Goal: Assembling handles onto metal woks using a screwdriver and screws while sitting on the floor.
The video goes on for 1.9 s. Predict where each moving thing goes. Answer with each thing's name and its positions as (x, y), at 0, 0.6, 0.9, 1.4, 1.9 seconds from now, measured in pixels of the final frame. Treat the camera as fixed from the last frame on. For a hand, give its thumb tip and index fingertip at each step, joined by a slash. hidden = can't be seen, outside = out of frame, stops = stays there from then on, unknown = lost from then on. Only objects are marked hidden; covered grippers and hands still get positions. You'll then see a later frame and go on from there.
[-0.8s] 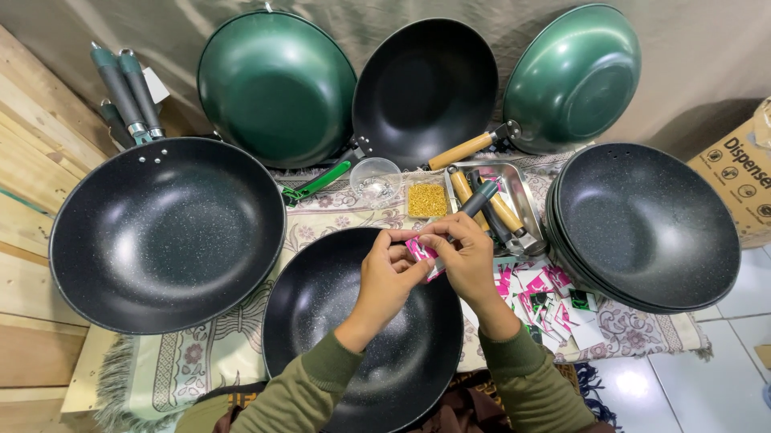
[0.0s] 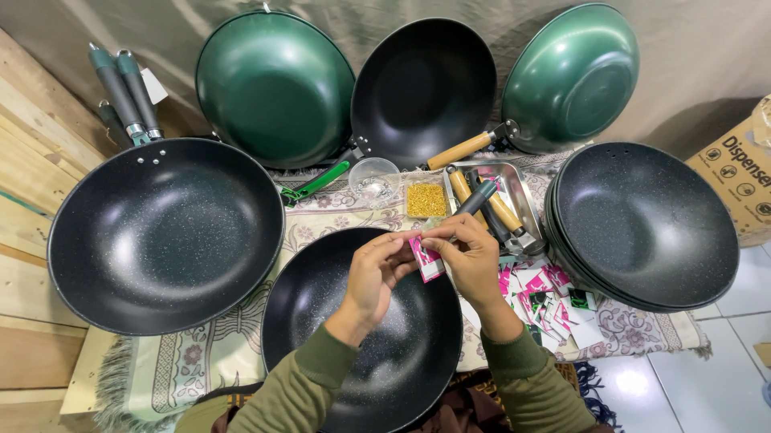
pink and white sticker: (426, 257) (421, 257) (420, 261) (406, 248) (385, 234)
left hand: (402, 240)/(417, 229) (412, 241)/(414, 228) (415, 241)/(412, 231) (408, 248)/(404, 227) (376, 228)/(375, 211)
right hand: (422, 240)/(423, 233) (417, 240)/(421, 233) (417, 241)/(421, 236) (407, 248)/(404, 255) (411, 247)/(408, 255)

